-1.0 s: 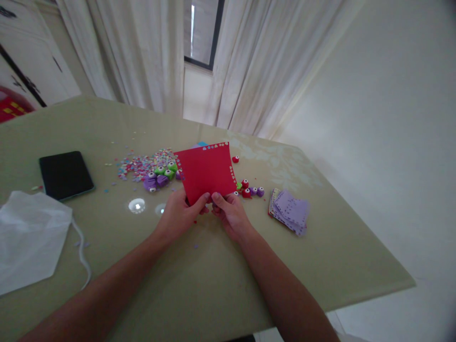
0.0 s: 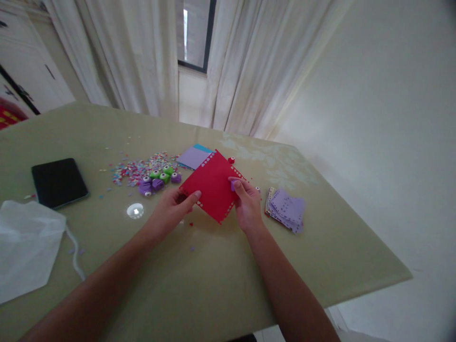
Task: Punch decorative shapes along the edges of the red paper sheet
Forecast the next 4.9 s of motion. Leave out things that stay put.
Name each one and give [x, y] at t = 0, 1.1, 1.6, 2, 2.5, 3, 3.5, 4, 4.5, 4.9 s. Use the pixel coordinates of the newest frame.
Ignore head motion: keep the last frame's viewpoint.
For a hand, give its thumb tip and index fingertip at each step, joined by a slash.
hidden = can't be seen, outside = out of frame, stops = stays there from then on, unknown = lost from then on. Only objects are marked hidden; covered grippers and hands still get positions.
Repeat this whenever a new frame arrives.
red paper sheet: [216, 185] [201, 170] [198, 167] [197, 167] [200, 168] [203, 171] [205, 173] [206, 173] [206, 173] [201, 169]
purple craft punch: [234, 185] [217, 197] [215, 195] [215, 194] [216, 194] [218, 195] [217, 196] [217, 197] [217, 198] [233, 187]
left hand: [205, 193]/[199, 202] [196, 185]/[195, 185] [195, 184]/[193, 182] [194, 184]/[192, 183] [195, 185]/[194, 184] [197, 186]/[197, 184] [201, 187]/[200, 185] [201, 188]/[201, 185] [202, 189]/[201, 186] [199, 185]/[197, 183]
right hand: [233, 180]/[230, 179] [218, 188]/[215, 195] [216, 189]/[213, 194] [217, 188]/[214, 193] [218, 187]/[215, 194] [218, 185]/[217, 197] [219, 186]/[218, 196] [215, 187]/[216, 198] [214, 188]/[217, 200] [239, 179]/[233, 186]

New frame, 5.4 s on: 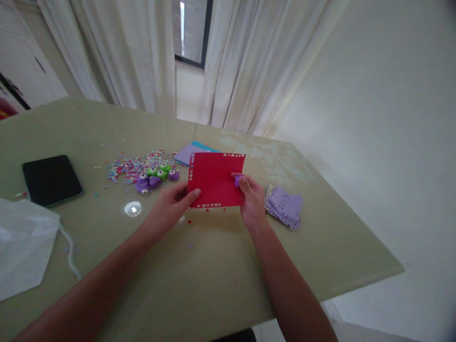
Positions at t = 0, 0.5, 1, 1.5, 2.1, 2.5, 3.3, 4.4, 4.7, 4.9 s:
red paper sheet: [216, 180] [191, 163] [193, 165] [194, 166] [194, 166] [196, 168] stops
purple craft punch: [238, 181] [216, 192] [215, 191] [216, 191] [216, 191] [217, 191] [217, 191] [211, 194] stops
left hand: [205, 190]/[204, 191] [197, 182]/[194, 184] [197, 185]/[195, 186] [198, 185]/[195, 185] [200, 186]/[198, 185] [200, 188]/[197, 189] [202, 188]/[201, 189] [203, 189]/[200, 193] [205, 191]/[200, 195] [206, 192]/[201, 198]
right hand: [240, 176]/[233, 175] [215, 189]/[209, 188] [215, 186]/[213, 193] [217, 184]/[214, 191] [217, 184]/[214, 191] [219, 183]/[215, 191] [218, 183]/[216, 192] [212, 188]/[211, 196] stops

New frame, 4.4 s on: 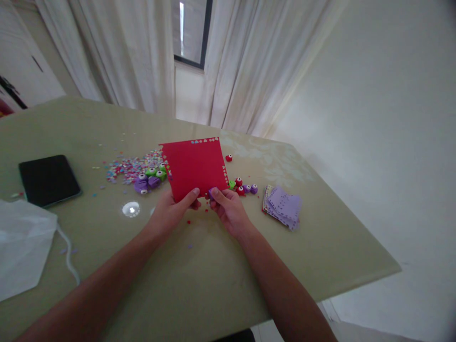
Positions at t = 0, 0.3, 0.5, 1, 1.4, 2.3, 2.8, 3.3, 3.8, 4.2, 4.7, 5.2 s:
red paper sheet: [196, 168] [196, 169] [197, 169] [197, 169] [197, 169] [206, 170] [195, 163] [196, 164] stops
purple craft punch: [210, 195] [210, 195] [208, 197] [207, 196] [209, 198] [229, 185] [215, 192] stops
right hand: [212, 189]/[210, 196] [211, 189]/[210, 197] [210, 189]/[209, 199] [209, 190]/[208, 201] [209, 189]/[209, 201] [230, 180]/[224, 176] [214, 189]/[208, 188] [213, 187]/[210, 195] [212, 187]/[210, 194] [212, 187]/[211, 195] [215, 185]/[214, 194] [216, 184]/[214, 191]

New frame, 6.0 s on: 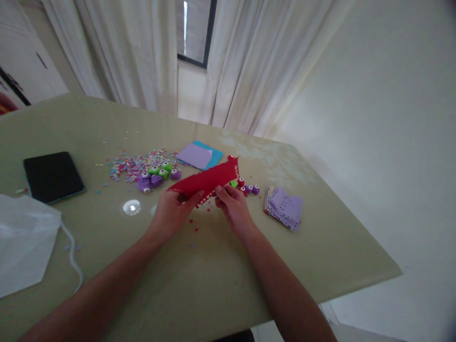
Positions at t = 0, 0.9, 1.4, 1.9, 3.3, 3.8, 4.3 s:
red paper sheet: [205, 181] [205, 168] [204, 168] stops
purple craft punch: [217, 193] [213, 196] [213, 197] [213, 197] [213, 196] [213, 198] [232, 186]
left hand: [205, 191]/[203, 188] [208, 191]/[201, 197] stops
right hand: [216, 186]/[218, 196] [214, 189]/[212, 196] [213, 189]/[213, 198] [213, 189]/[212, 199] [213, 188]/[212, 199] [212, 188]/[212, 201] [239, 178]/[233, 185]

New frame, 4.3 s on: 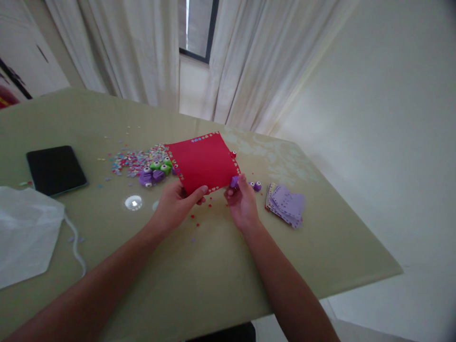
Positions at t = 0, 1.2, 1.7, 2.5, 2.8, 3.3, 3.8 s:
red paper sheet: [203, 163] [207, 161] [205, 162] [218, 168] [221, 173] [219, 184] [219, 189]
purple craft punch: [234, 182] [241, 181] [238, 181] [247, 178] [248, 179] [245, 180] [244, 180]
left hand: [210, 187]/[203, 192] [209, 185]/[202, 191] [210, 184]/[204, 187] [198, 176]/[199, 179] [202, 178]/[201, 181] [205, 179]/[201, 181] [203, 177]/[198, 178]
right hand: [241, 173]/[235, 181] [249, 176]/[238, 171] [246, 176]/[235, 172] [251, 172]/[245, 170] [251, 171]/[244, 170] [243, 174]/[240, 173] [242, 176]/[239, 176]

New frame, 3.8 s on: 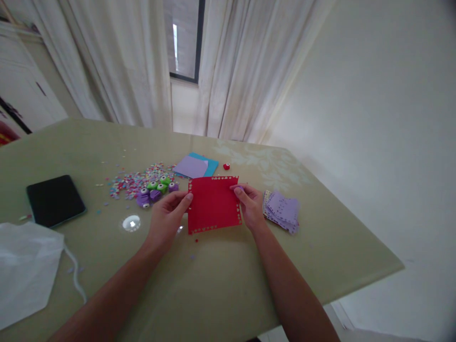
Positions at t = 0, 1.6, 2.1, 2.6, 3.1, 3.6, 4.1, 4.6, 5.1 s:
red paper sheet: [214, 203] [181, 180] [173, 182] [177, 176] [184, 174] [183, 176] [185, 178] [208, 188] [152, 162]
purple craft punch: [237, 192] [248, 189] [219, 208] [214, 208] [216, 202] [215, 201] [217, 201] [220, 201] [223, 201]
purple craft punch: [174, 187] [174, 187] [174, 187] [174, 187] [174, 187] [174, 187] [174, 187] [174, 187] [182, 194]
left hand: [197, 194]/[193, 195] [173, 188]/[167, 195] [167, 192]/[159, 196] [169, 191]/[165, 190] [171, 189]/[168, 187] [168, 191]/[166, 192] [167, 190]/[166, 195] [194, 197]/[191, 203] [149, 173]/[150, 182]
right hand: [235, 188]/[232, 188] [244, 182]/[243, 185] [208, 205]/[217, 200] [200, 206]/[208, 201] [209, 201]/[210, 195] [205, 202]/[212, 196] [217, 206]/[208, 194] [232, 201]/[225, 196] [193, 182]/[191, 175]

